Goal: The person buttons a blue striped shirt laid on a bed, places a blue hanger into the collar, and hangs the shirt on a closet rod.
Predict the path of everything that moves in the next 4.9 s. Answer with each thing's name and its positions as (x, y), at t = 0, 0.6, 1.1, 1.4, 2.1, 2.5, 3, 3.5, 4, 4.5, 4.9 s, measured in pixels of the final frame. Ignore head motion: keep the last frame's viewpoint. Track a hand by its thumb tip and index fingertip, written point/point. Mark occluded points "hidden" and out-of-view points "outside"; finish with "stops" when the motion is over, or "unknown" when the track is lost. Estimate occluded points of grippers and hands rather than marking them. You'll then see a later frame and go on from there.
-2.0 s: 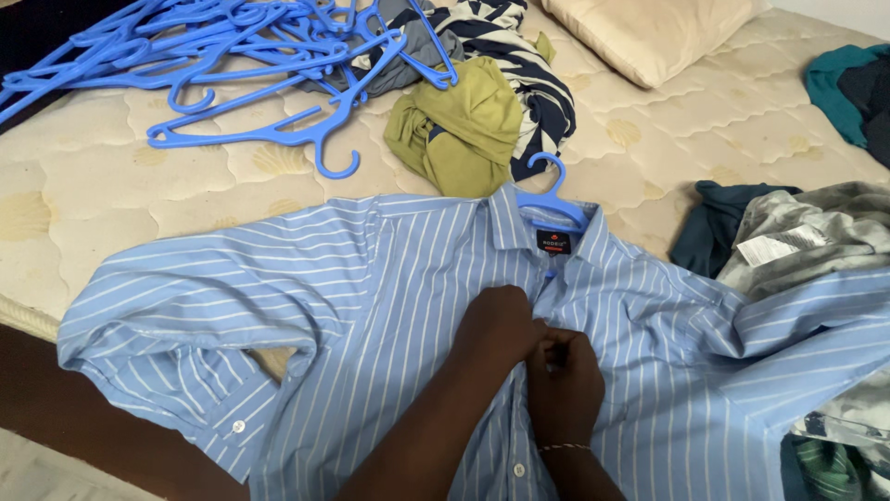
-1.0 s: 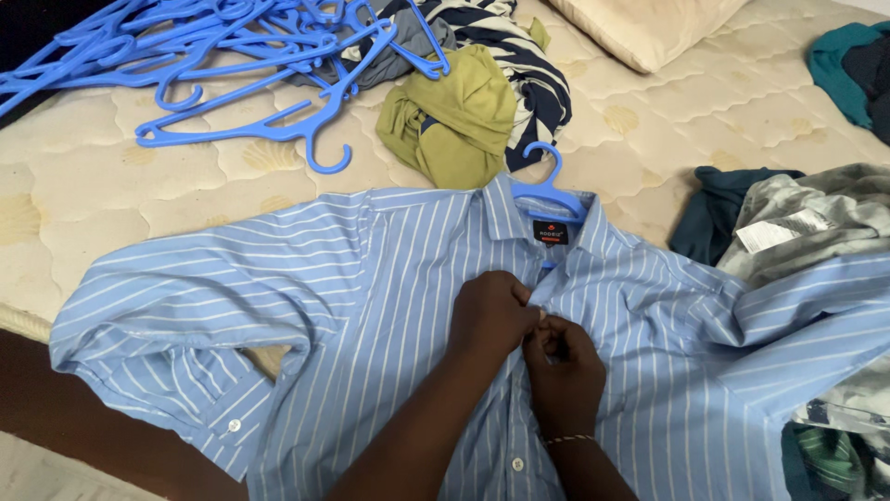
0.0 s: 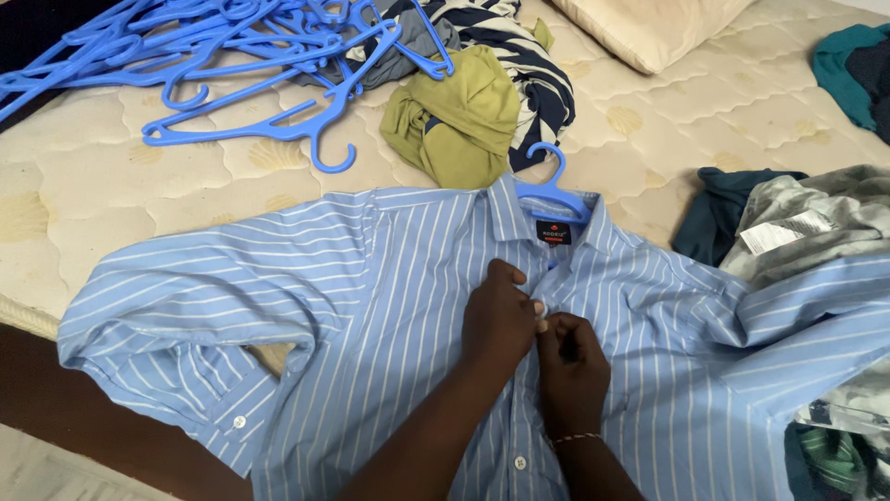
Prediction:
blue striped shirt: (489, 365) (514, 379) (520, 373) (516, 381) (531, 355) (532, 353) (508, 337) (510, 330) (513, 340) (508, 340) (510, 376)
blue plastic hanger: (549, 191) (549, 191) (549, 191) (549, 191) (549, 191) (549, 191) (549, 191) (544, 199) (547, 207) (544, 211) (551, 255)
left hand: (536, 300)/(518, 283) (539, 313)/(519, 293) (550, 333)/(535, 325) (532, 359)/(529, 353) (532, 288)/(521, 258) (537, 297)/(542, 269) (475, 262)/(464, 225) (478, 268)/(483, 252) (480, 268)/(483, 252) (475, 269)/(473, 247) (467, 295)/(463, 258)
right hand: (540, 326)/(545, 325) (551, 326)/(541, 335) (557, 330)/(547, 319) (551, 297)/(571, 302) (568, 296)/(561, 300) (575, 302)/(566, 301) (597, 297)/(589, 290) (550, 249)/(578, 205) (550, 252)/(575, 216) (548, 259)/(582, 224) (543, 300)/(576, 265)

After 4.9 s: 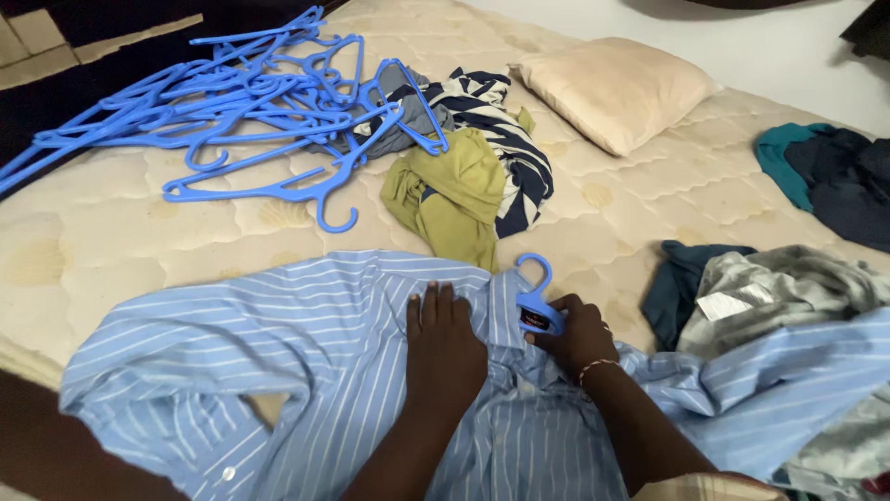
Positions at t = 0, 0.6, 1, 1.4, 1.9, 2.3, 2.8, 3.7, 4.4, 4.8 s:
blue striped shirt: (501, 411) outside outside hidden hidden hidden hidden hidden hidden hidden
blue plastic hanger: (535, 301) (548, 421) outside hidden hidden hidden hidden hidden hidden hidden
left hand: (464, 335)/(460, 302) (476, 498)/(473, 408) outside unknown
right hand: (528, 341)/(556, 310) (542, 460)/(566, 409) outside unknown

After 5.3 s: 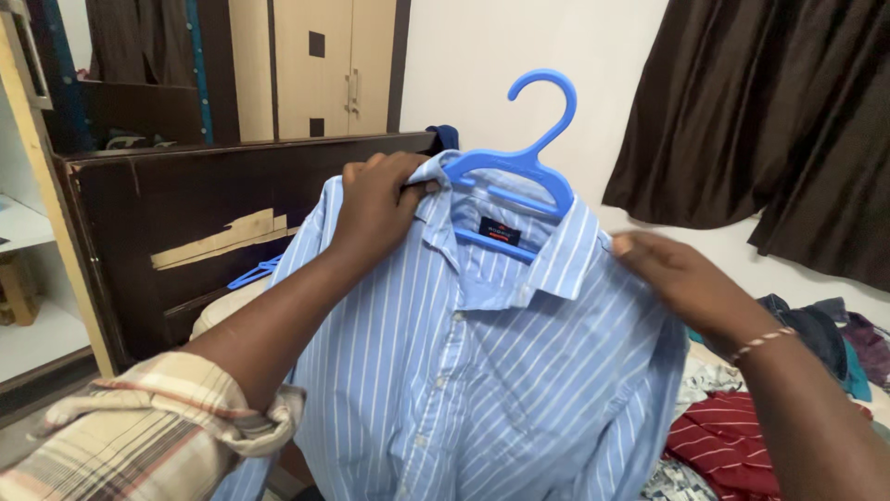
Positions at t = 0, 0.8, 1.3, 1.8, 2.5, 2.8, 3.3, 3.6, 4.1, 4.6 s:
blue striped shirt: (480, 362) (491, 372) (485, 360) (533, 285) (496, 262) (521, 268) (480, 267) (496, 262) (491, 273) (498, 301)
blue plastic hanger: (521, 163) (535, 184) (543, 159) (645, 104) (652, 112) (626, 50) (521, 42) (503, 22) (549, 60) (532, 102)
left hand: (424, 186)/(435, 175) (412, 212)/(401, 208) (412, 181)/(396, 181) (542, 133)/(515, 157) (532, 125)/(526, 124) (456, 89)/(462, 84) (367, 86)/(372, 88) (353, 81)/(358, 80) (383, 90)/(386, 89) (381, 142)/(384, 125)
right hand: (616, 240)/(603, 247) (609, 256)/(625, 266) (624, 235)/(638, 247) (652, 170)/(645, 202) (598, 149)/(588, 136) (645, 181)/(697, 132) (660, 283)/(671, 290) (734, 217)/(729, 220) (662, 166)/(672, 145) (603, 182)/(614, 186)

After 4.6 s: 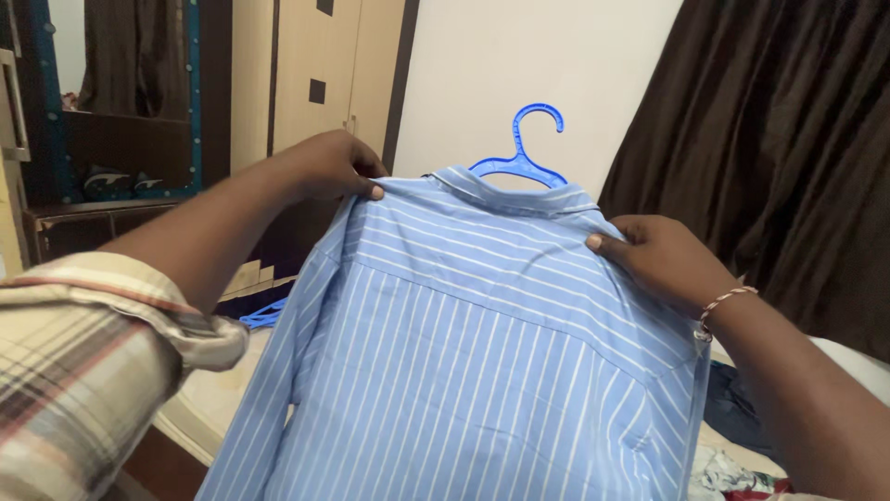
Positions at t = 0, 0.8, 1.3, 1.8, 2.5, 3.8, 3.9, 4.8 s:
blue striped shirt: (487, 355) (503, 372) (462, 341) (364, 298) (198, 285) outside outside outside
blue plastic hanger: (520, 164) (537, 182) (515, 140) (448, 99) (293, 69) outside outside outside
left hand: (376, 196)/(380, 180) (552, 219)/(499, 205) (556, 194)/(510, 216) (448, 138)/(447, 152) (180, 73)/(187, 68) outside outside outside
right hand: (588, 241)/(599, 244) (577, 243)/(588, 273) (526, 209)/(499, 216) (414, 143)/(409, 145) (264, 96)/(264, 101) outside outside outside

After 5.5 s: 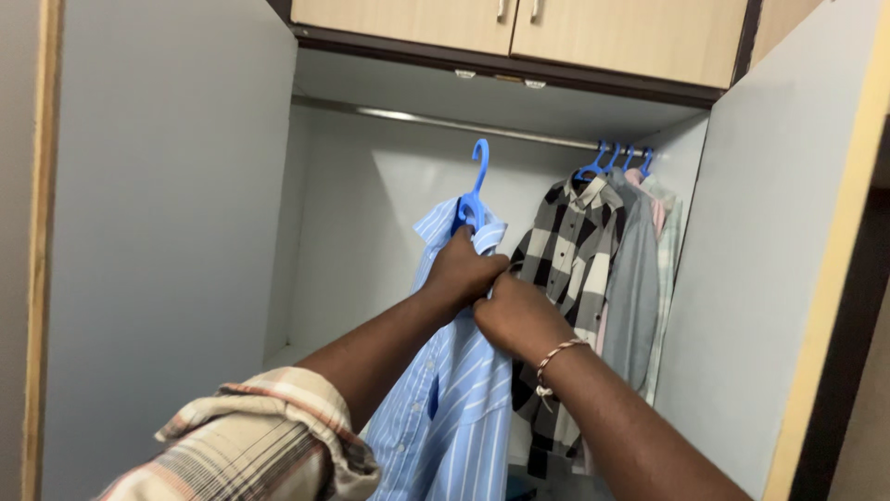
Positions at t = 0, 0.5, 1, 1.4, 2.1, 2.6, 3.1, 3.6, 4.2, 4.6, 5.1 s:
blue striped shirt: (445, 383) (435, 385) (439, 391) (442, 354) (445, 319) (458, 291) (460, 284) (459, 286) (438, 255) (438, 254) (460, 266)
blue plastic hanger: (471, 203) (464, 190) (473, 193) (471, 182) (480, 165) (474, 144) (476, 159) (457, 172) (465, 140) (453, 158) (475, 164)
left hand: (502, 262)/(474, 233) (493, 250)/(462, 213) (509, 249)/(475, 215) (505, 231)/(476, 199) (509, 213)/(504, 189) (499, 166)/(489, 170) (500, 183)/(491, 185) (494, 196)/(481, 159) (442, 157)/(444, 124) (440, 167)/(436, 123) (435, 166)/(433, 121)
right hand: (486, 305)/(496, 295) (467, 303)/(486, 285) (485, 298)/(521, 225) (478, 270)/(506, 209) (481, 245)/(497, 196) (478, 189)/(495, 158) (472, 197)/(493, 180) (477, 213)/(489, 198) (491, 196)/(492, 160) (467, 185)/(470, 175) (482, 196)/(487, 195)

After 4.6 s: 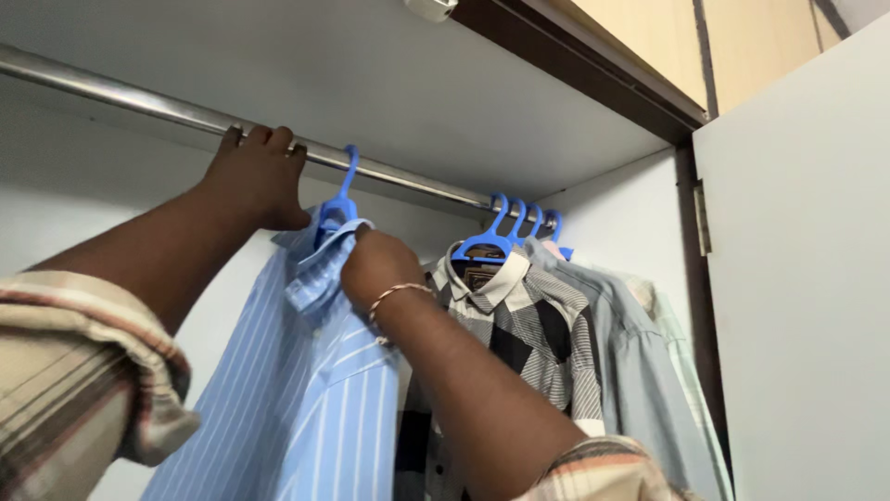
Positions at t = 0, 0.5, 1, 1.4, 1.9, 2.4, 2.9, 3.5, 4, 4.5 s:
blue striped shirt: (306, 383) (347, 399) (402, 411) (408, 419) (400, 422) (409, 420) (405, 419) (411, 415) (423, 449) (439, 477)
blue plastic hanger: (339, 206) (372, 220) (424, 229) (427, 230) (428, 232) (438, 239) (436, 235) (445, 230) (477, 236) (489, 236)
left hand: (303, 221)/(297, 148) (294, 220)/(292, 145) (299, 217)/(295, 146) (301, 221)/(300, 147) (304, 222)/(302, 148) (296, 229)/(294, 154) (297, 223)/(295, 153) (307, 237)/(302, 197) (409, 328)/(405, 288) (384, 338)/(404, 284)
right hand: (367, 252)/(364, 237) (386, 273)/(389, 270) (448, 271)/(449, 261) (456, 280)/(452, 261) (453, 295)/(453, 256) (466, 289)/(465, 257) (460, 297)/(460, 271) (439, 273)/(445, 245) (405, 260)/(412, 225) (435, 279)/(428, 227)

